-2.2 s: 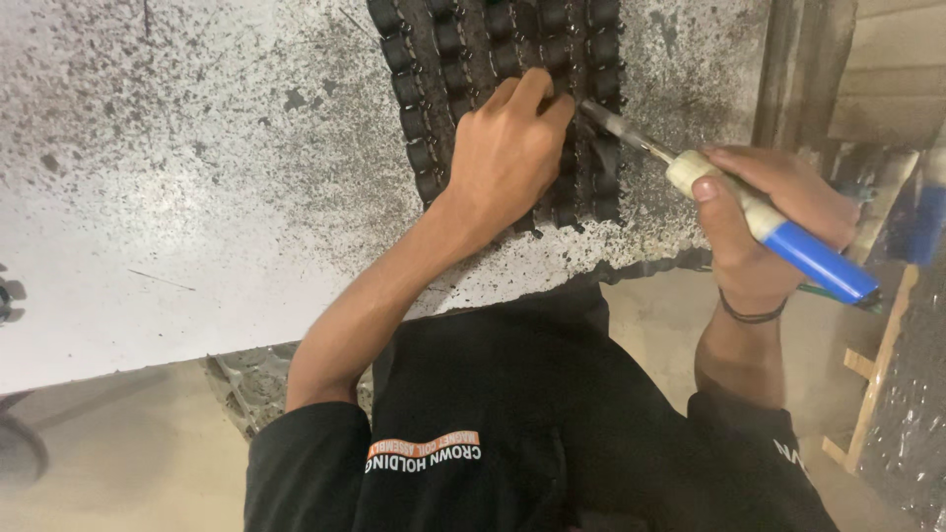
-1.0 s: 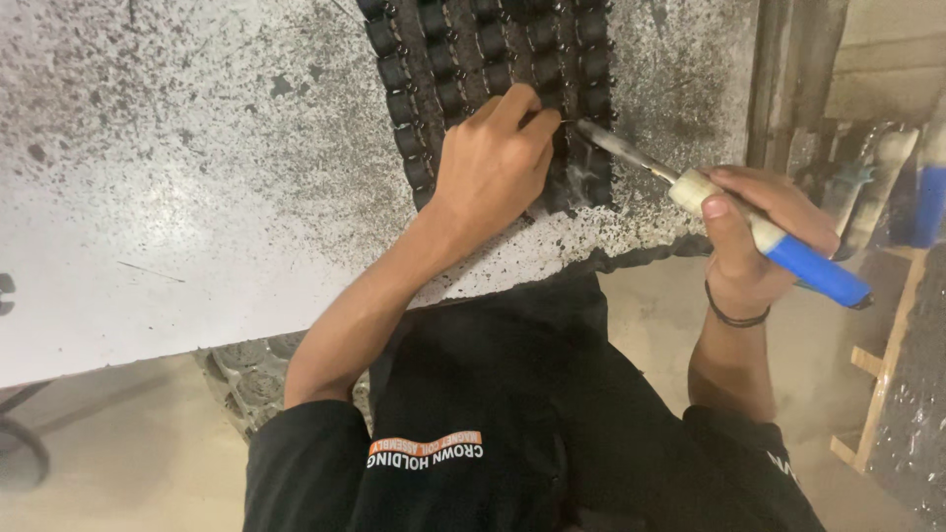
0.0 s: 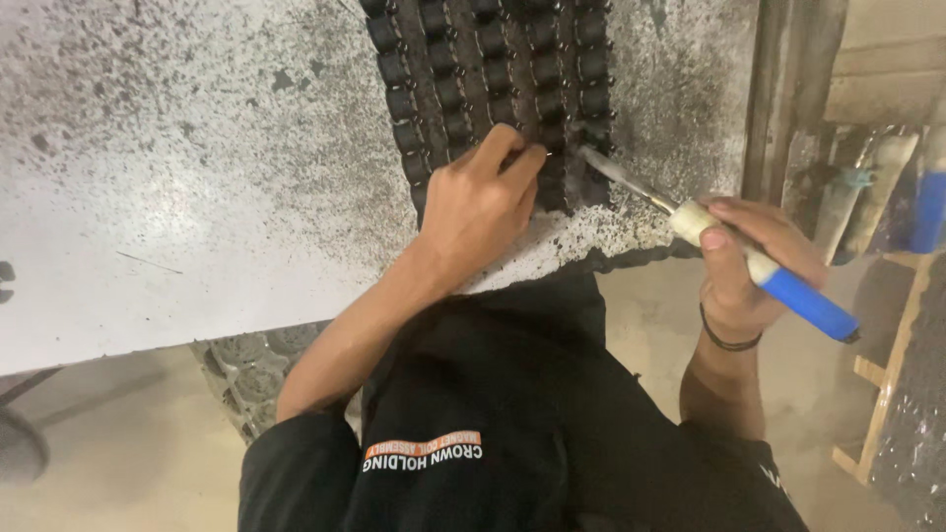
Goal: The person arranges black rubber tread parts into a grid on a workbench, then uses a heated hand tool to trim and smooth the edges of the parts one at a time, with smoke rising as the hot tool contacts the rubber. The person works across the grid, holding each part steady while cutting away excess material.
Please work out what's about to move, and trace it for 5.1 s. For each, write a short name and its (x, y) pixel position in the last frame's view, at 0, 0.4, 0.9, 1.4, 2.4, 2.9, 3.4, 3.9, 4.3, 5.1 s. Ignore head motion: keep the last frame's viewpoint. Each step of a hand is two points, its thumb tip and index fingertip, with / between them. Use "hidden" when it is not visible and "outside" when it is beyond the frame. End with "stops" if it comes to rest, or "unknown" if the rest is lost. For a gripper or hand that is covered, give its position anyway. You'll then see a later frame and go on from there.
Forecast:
blue-handled soldering iron: (730, 247) (717, 256) (718, 253) (724, 291) (704, 292) (739, 295) (720, 322) (708, 325) (743, 324) (675, 327)
thin solder wire: (547, 154) (556, 150) (567, 147) (562, 188) hidden hidden (570, 209) (577, 203) (555, 200) (537, 214)
left hand: (526, 166)/(536, 144) (549, 173)/(558, 157) (550, 148)/(550, 136) (540, 205)/(552, 184) (554, 200)/(564, 185) (446, 262)/(471, 253) (536, 231)/(556, 212) (553, 227)/(565, 211) (537, 215)/(547, 199) (513, 237)/(525, 215)
right hand: (711, 226)/(725, 210) (690, 235)/(709, 213) (689, 232)/(714, 209) (699, 269)/(713, 249) (673, 266)/(697, 249) (705, 271)/(727, 253) (706, 306)/(719, 282) (679, 302)/(703, 280) (710, 301)/(732, 273) (645, 315)/(674, 287)

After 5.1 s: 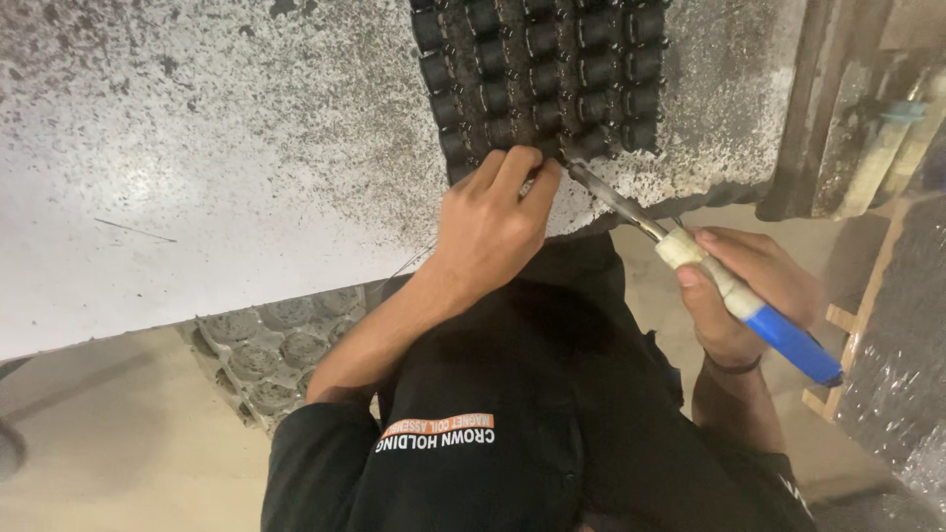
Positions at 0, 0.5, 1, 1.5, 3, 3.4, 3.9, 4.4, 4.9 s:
blue-handled soldering iron: (712, 278) (704, 282) (753, 267) (732, 241) (736, 201) (718, 205) (768, 185) (739, 160) (722, 157)
thin solder wire: (563, 163) (566, 157) (530, 169) (563, 137) (562, 100) (566, 95) (552, 93) (558, 56) (566, 50)
left hand: (536, 189)/(550, 164) (542, 190)/(554, 165) (515, 179)/(532, 157) (535, 165)/(547, 135) (530, 148)/(545, 108) (536, 134)/(548, 106) (512, 124)/(534, 88) (525, 94)/(540, 69) (532, 93)/(546, 69)
right hand: (681, 267)/(711, 235) (668, 266)/(697, 236) (711, 255)/(747, 223) (700, 230)/(726, 197) (704, 187)/(731, 158) (675, 183)/(707, 156) (722, 164)/(747, 129) (712, 150)/(736, 119) (680, 135)/(715, 111)

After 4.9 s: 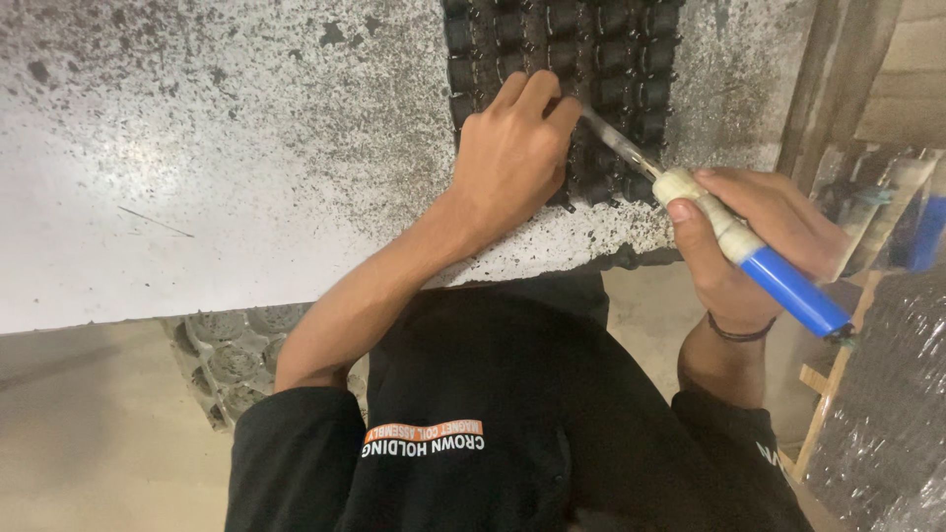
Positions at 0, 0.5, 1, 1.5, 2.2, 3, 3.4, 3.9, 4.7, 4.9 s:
blue-handled soldering iron: (714, 219) (755, 193) (738, 181) (737, 173) (769, 150) (744, 138) (736, 138) (732, 127) (761, 94) (761, 89)
thin solder wire: (581, 105) (596, 59) (577, 78) (584, 73) outside (582, 44) (587, 39) (585, 29) (585, 3) (591, 1)
left hand: (546, 139)/(562, 119) (525, 110)/(564, 80) (539, 105)/(557, 86) (547, 115)/(564, 88) (529, 38)/outside (544, 81)/(555, 58) (549, 75)/(564, 49) (552, 68)/(568, 39) (544, 34)/(555, 14) (556, 38)/(563, 15)
right hand: (678, 194)/(710, 177) (731, 178)/(758, 152) (704, 166)/(731, 143) (701, 150)/(731, 130) (754, 135)/(783, 111) (706, 121)/(735, 96) (702, 120)/(732, 94) (698, 111)/(731, 88) (732, 77)/(755, 49) (723, 74)/(754, 44)

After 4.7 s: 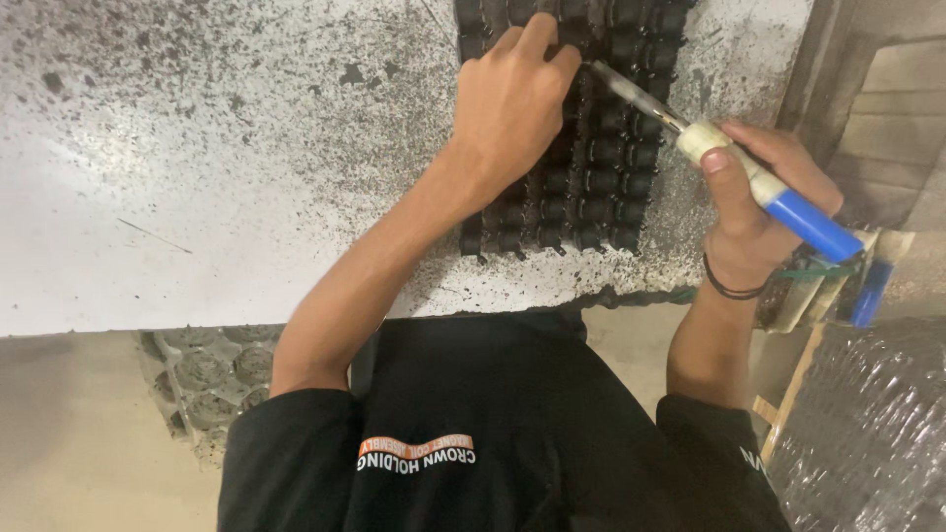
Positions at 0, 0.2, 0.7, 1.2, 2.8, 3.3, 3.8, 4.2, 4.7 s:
blue-handled soldering iron: (736, 166) (736, 162) (736, 152) (734, 156) (736, 105) (730, 97) (754, 96) (754, 71) (745, 64)
thin solder wire: (585, 62) (590, 61) (591, 55) hidden (583, 12) (583, 3) (385, 228) outside outside
left hand: (545, 85)/(557, 69) (556, 90)/(564, 71) (558, 78)/(571, 59) (569, 58)/(590, 24) (557, 35)/(560, 29) (561, 18)/(568, 8) outside outside outside
right hand: (712, 149)/(733, 125) (705, 146)/(732, 122) (707, 134)/(730, 115) (712, 134)/(737, 116) (708, 86)/(724, 68) (700, 76)/(719, 60) (727, 67)/(742, 46) (732, 54)/(745, 30) (723, 45)/(735, 27)

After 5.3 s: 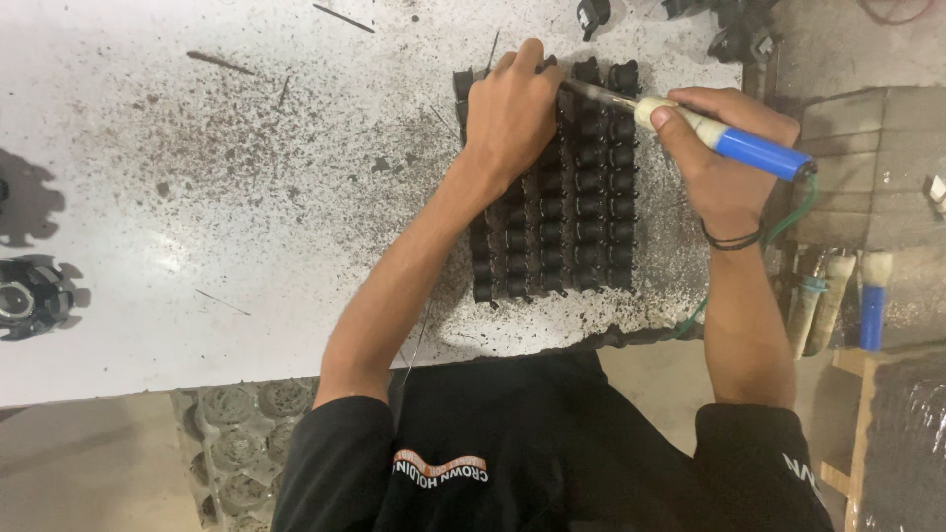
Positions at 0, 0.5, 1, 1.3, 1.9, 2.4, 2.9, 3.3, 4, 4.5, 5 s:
blue-handled soldering iron: (689, 126) (688, 121) (787, 252) (783, 246) (689, 134) (686, 110) (697, 99) (881, 341) outside outside outside
cream soldering iron with teal collar: (809, 299) (809, 299) (809, 299) (809, 299) (809, 299) (809, 299) (809, 299) (809, 299) (809, 299) (809, 299) (808, 356)
thin solder wire: (563, 77) (558, 73) (551, 68) (547, 54) (559, 76) (561, 71) (559, 70) (546, 56) (587, 349) (614, 395) (614, 365)
left hand: (538, 93)/(556, 74) (547, 72)/(544, 65) (541, 78)/(539, 63) (525, 60)/(539, 52) (537, 88)/(549, 77) (549, 73)/(546, 71) (550, 73)/(545, 68) (537, 57)/(539, 51) (562, 348)/(586, 344) (588, 387)/(611, 388) (601, 366)/(614, 357)
right hand: (665, 116)/(675, 102) (660, 108)/(670, 96) (771, 231)/(787, 213) (759, 229)/(772, 208) (670, 130)/(680, 111) (673, 103)/(680, 87) (681, 82)/(692, 73) (869, 324)/(884, 313) outside/(922, 286) (837, 289)/(862, 283) (772, 355)/(786, 354)

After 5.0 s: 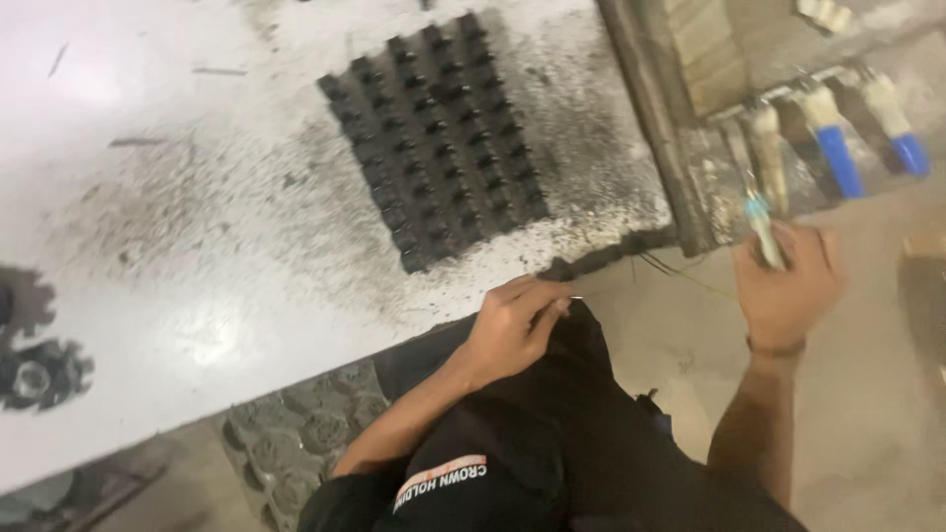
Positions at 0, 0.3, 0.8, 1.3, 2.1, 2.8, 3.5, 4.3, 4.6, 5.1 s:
cream soldering iron with teal collar: (761, 225) (576, 253) (536, 243) (551, 305) (511, 297) (528, 280) (526, 255) (504, 250) (446, 266) (518, 227)
thin solder wire: (573, 299) (582, 257) (510, 275) (456, 264) (472, 264) (459, 245) (413, 224) (455, 221) (461, 218) (424, 189)
left hand: (562, 303)/(570, 291) (580, 269)/(591, 259) (485, 279)/(498, 266) (439, 285)/(445, 261) (456, 291)/(463, 264) (443, 267)/(444, 241) (396, 249)/(397, 221) (441, 246)/(442, 222) (448, 248)/(451, 220) (401, 210)/(410, 179)
right hand: (749, 243)/(760, 236) (591, 271)/(607, 252) (584, 265)/(558, 212) (575, 315)/(578, 285) (542, 308)/(547, 278) (554, 293)/(561, 261) (555, 267)/(562, 235) (536, 260)/(542, 228) (501, 280)/(500, 283) (546, 240)/(552, 207)

